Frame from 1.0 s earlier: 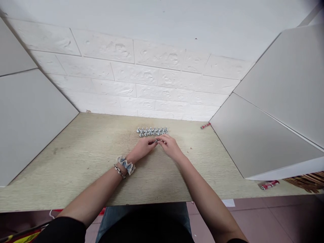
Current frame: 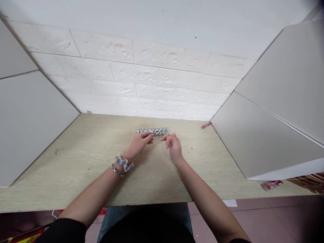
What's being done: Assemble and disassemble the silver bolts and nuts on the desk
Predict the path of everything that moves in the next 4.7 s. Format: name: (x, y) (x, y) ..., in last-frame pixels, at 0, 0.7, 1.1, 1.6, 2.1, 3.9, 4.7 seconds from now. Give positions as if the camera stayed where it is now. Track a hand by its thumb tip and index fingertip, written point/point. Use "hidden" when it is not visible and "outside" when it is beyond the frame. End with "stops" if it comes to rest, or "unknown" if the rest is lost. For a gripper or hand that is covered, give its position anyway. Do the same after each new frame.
silver bolt: (152, 137) (152, 140) (155, 141) (147, 134) (139, 132) (136, 135) (136, 135)
left hand: (155, 134)/(154, 140) (154, 134)/(153, 130) (156, 135)/(156, 131) (148, 128)/(147, 126) (141, 128)/(139, 130) (167, 200)/(166, 195) (160, 139)/(160, 145)
right hand: (175, 133)/(167, 148) (164, 137)/(154, 144) (166, 133)/(159, 139) (160, 137)/(155, 147) (160, 137)/(158, 142) (174, 130)/(171, 130) (168, 131)/(167, 131)

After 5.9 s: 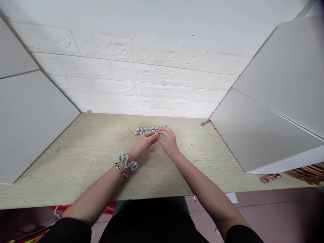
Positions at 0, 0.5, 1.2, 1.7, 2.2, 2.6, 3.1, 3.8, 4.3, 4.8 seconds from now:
silver bolt: (159, 136) (158, 137) (158, 138) (151, 133) (154, 135) (156, 136) stops
left hand: (159, 135)/(161, 133) (159, 136)/(157, 132) (158, 135)/(156, 133) (152, 129)/(149, 127) (158, 135)/(156, 131) (156, 133)/(155, 131) (154, 131)/(157, 133) (156, 134)/(161, 136) (159, 141)/(160, 139) (158, 141)/(157, 140)
right hand: (157, 135)/(154, 135) (163, 133)/(164, 120) (155, 138)/(158, 124) (168, 133)/(168, 122) (159, 135)/(160, 123) (161, 135)/(159, 130) (156, 135)/(158, 132) (153, 139)/(158, 141) (156, 137)/(159, 139) (155, 139)/(155, 139)

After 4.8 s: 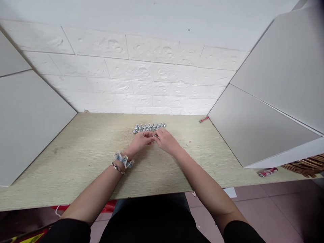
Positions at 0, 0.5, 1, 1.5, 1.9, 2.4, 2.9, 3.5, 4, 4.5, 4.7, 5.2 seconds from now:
silver bolt: (154, 136) (154, 135) (153, 133) (154, 134) (153, 133) (154, 134) (153, 137) (156, 137) (154, 138) (155, 137) (155, 136) (174, 133)
small silver nut: (156, 136) (155, 135) (156, 134) (156, 134) (182, 132) stops
small silver washer: hidden hidden hidden hidden hidden hidden (155, 136) (158, 137) (181, 126) (185, 130) stops
left hand: (157, 139)/(156, 139) (155, 139)/(155, 140) (155, 134)/(150, 135) (157, 138)/(154, 140) (157, 135)/(152, 136) (157, 135)/(157, 134) (155, 134)/(155, 129) (156, 135)/(158, 135) (153, 133)/(156, 136) (156, 138)/(158, 137) (157, 138)/(158, 136) (161, 140)/(162, 142)
right hand: (154, 138)/(154, 137) (154, 138)/(154, 132) (161, 131)/(163, 132) (154, 135)/(157, 138) (184, 133)/(180, 133) (181, 127)/(180, 124) (154, 139)/(156, 138) (156, 139)/(154, 136) (181, 127)/(180, 125) (187, 131)/(186, 129) (186, 129)/(184, 126) (155, 138)/(160, 142)

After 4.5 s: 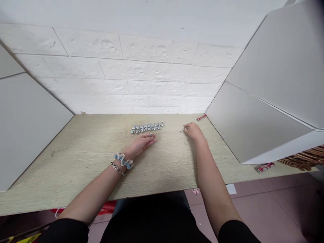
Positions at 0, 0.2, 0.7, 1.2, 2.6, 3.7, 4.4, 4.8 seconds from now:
silver bolt: (132, 132) (132, 132) (132, 132) (132, 132) (134, 129) (154, 135) (154, 137) (151, 137)
silver bolt: (153, 136) (152, 135) (172, 132) (187, 130) stops
left hand: (154, 137)/(156, 137) (155, 138)/(156, 136) (159, 140)/(160, 141) (158, 141)/(159, 140) (141, 127)/(140, 128) (152, 134)/(154, 131) (155, 134)/(155, 132) (152, 132)/(149, 127)
right hand: (185, 130)/(184, 127) (184, 128)/(182, 125) (153, 137)/(158, 142) (187, 128)/(189, 130) (185, 116)/(185, 122) (152, 136)/(152, 137) (151, 138)/(149, 131) (164, 128)/(161, 121)

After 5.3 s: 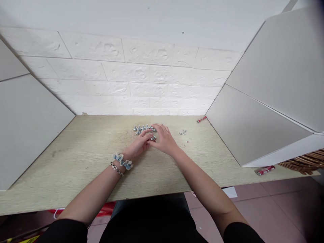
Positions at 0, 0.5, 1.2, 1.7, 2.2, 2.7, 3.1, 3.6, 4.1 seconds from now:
left hand: (154, 135)/(154, 130) (149, 131)/(145, 124) (154, 136)/(151, 127) (154, 136)/(153, 129) (152, 135)/(152, 128) (153, 135)/(155, 135) (148, 131)/(154, 134) (152, 136)/(158, 135) (156, 139)/(158, 135)
right hand: (150, 140)/(150, 126) (184, 123)/(182, 112) (155, 135)/(157, 121) (165, 134)/(160, 123) (154, 136)/(155, 124) (151, 139)/(153, 136) (153, 137)/(156, 133) (151, 138)/(156, 140) (153, 136)/(155, 138)

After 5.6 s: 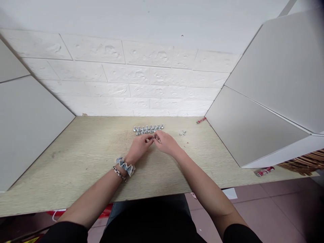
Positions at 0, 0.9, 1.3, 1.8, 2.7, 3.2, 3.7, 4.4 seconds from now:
small silver nut: (155, 138) (154, 135) (155, 137) (155, 137) (156, 137) (164, 137) (171, 138) (171, 137)
right hand: (156, 140)/(154, 139) (157, 135)/(159, 137) (154, 138)/(155, 139) (156, 136)/(153, 134) (157, 138)/(153, 137) (181, 134)/(178, 134) (173, 136)/(171, 136) (173, 139)/(168, 139)

